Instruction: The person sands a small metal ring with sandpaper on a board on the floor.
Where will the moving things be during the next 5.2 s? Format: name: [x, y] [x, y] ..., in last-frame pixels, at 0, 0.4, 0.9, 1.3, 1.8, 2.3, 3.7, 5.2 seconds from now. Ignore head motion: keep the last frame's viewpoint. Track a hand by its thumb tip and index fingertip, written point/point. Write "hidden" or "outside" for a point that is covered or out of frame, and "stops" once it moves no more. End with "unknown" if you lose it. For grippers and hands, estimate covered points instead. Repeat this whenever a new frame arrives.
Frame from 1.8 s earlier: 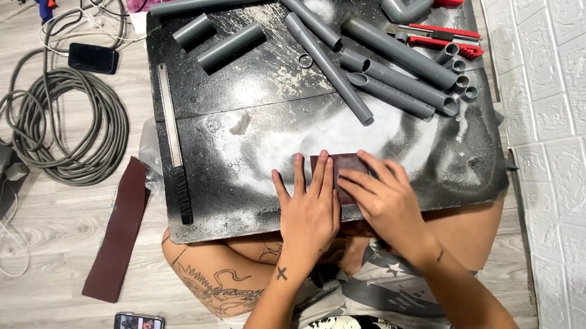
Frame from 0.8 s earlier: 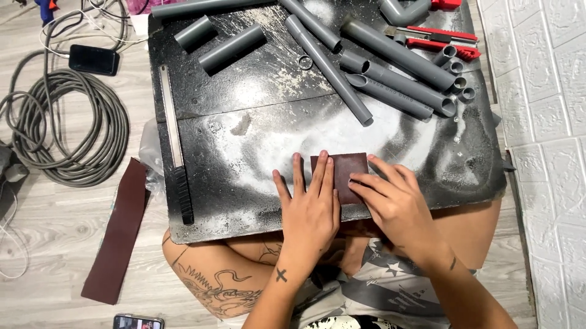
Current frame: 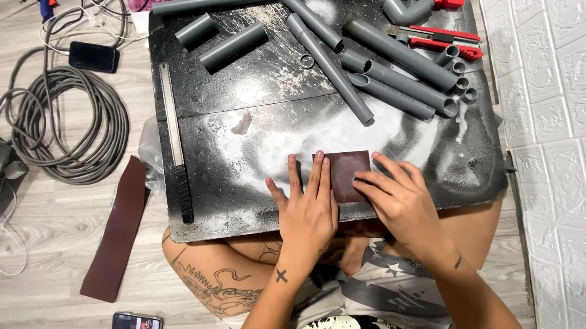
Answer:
small gray ring: [355, 178] [342, 178] [347, 171] [359, 174] [351, 179] [356, 177] hidden hidden
right hand: [362, 187]/[356, 184] [346, 189]/[338, 183] [343, 181]/[338, 175] [358, 183]/[361, 171] [356, 186]/[354, 176] [361, 187]/[352, 181] [344, 177]/[334, 173] [343, 163]/[336, 160]

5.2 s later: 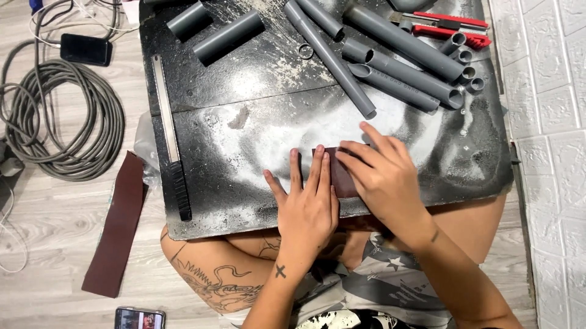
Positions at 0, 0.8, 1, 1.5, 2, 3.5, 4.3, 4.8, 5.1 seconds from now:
small gray ring: hidden [356, 170] [377, 188] [388, 216] [436, 260] hidden hidden [365, 162] [363, 161]
right hand: [344, 158]/[337, 155] [355, 175]/[356, 172] [379, 195]/[384, 186] [392, 230]/[396, 216] [443, 266]/[429, 249] [352, 206]/[353, 162] [357, 202]/[361, 157] [369, 200]/[368, 161] [370, 181]/[366, 161]

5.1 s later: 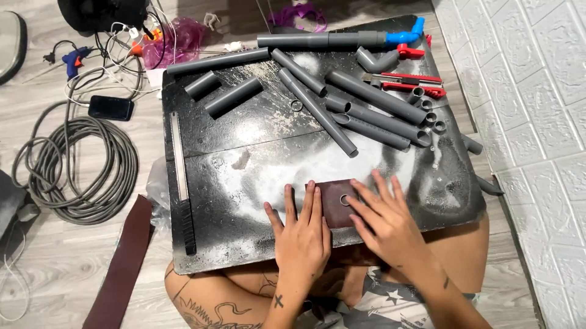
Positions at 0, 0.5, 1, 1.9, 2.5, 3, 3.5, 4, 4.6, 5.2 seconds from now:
left hand: [324, 221]/[314, 189] [323, 222]/[315, 189] [325, 222]/[314, 188] [254, 214]/[276, 160] [252, 203]/[271, 145] [242, 257]/[227, 169] [254, 255]/[239, 170] [250, 211]/[261, 144] [252, 207]/[260, 145] [260, 195]/[279, 137]
right hand: [354, 217]/[348, 199] [353, 224]/[347, 203] [349, 235]/[341, 212] [434, 221]/[370, 162] [335, 264]/[338, 248] [337, 260]/[338, 250] [341, 254]/[344, 245] [342, 252]/[344, 244] [339, 244]/[339, 237] [343, 239]/[345, 231]

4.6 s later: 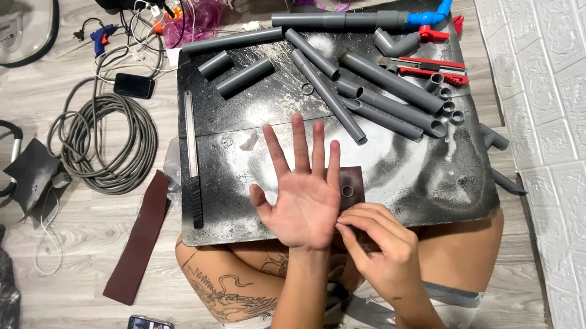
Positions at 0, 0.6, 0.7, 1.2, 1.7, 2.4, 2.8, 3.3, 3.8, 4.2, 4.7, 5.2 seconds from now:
small gray ring: [348, 191] [348, 191] [348, 191] [348, 191] [348, 191] [348, 191] [348, 191] [347, 189] [343, 185] [340, 184] [341, 182] [343, 178]
left hand: [255, 188]/[266, 126] [264, 177]/[287, 120] [265, 177]/[289, 120] [269, 158]/[281, 130] [248, 173]/[273, 166] [382, 179]/[352, 175] [322, 147]/[325, 117] [330, 199]/[329, 173] stops
right hand: [340, 231]/[341, 224] [347, 227]/[349, 219] [349, 226]/[349, 218] [520, 194]/[500, 212] [514, 189]/[477, 134] [453, 168]/[405, 125] [383, 193]/[379, 177] [352, 196]/[347, 194] [346, 191]/[343, 189] [340, 190]/[337, 181] [341, 188]/[338, 178] [343, 183]/[338, 171]

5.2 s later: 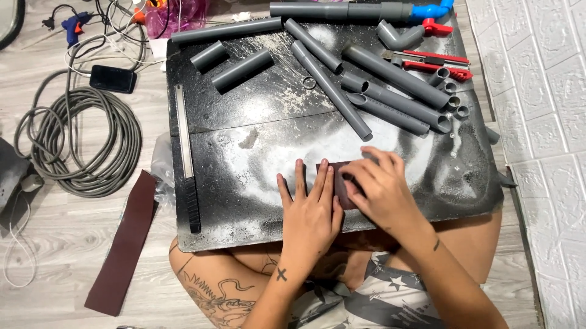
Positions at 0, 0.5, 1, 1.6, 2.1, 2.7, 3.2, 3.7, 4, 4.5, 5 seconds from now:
small gray ring: [347, 177] [354, 178] [360, 178] [392, 183] [404, 199] [391, 219] [465, 280] [383, 193] [355, 192] hidden hidden
left hand: [335, 199]/[331, 168] [335, 199]/[331, 167] [335, 198]/[332, 167] [335, 197]/[331, 167] [347, 214]/[337, 161] [349, 209]/[338, 170] [345, 207]/[334, 171] stops
right hand: [345, 181]/[341, 169] [353, 182]/[349, 164] [357, 181]/[355, 171] [389, 189]/[397, 185] [400, 203]/[411, 196] [388, 232]/[399, 204] [439, 283]/[488, 263] [374, 206]/[379, 186] [356, 202]/[350, 187] [361, 201]/[352, 186] [355, 191]/[345, 181]

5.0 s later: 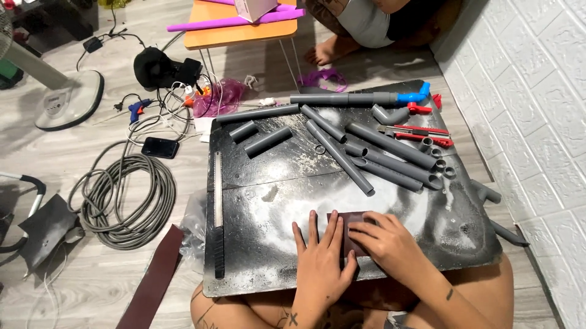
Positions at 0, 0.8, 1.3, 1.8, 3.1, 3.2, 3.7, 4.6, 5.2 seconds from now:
right hand: [361, 242]/[351, 233] [361, 238]/[352, 226] [362, 252]/[351, 240] [372, 252]/[363, 241] [366, 240]/[360, 228] [372, 246]/[363, 235] [355, 244]/[348, 234] [356, 239]/[349, 229] [362, 251]/[354, 239]

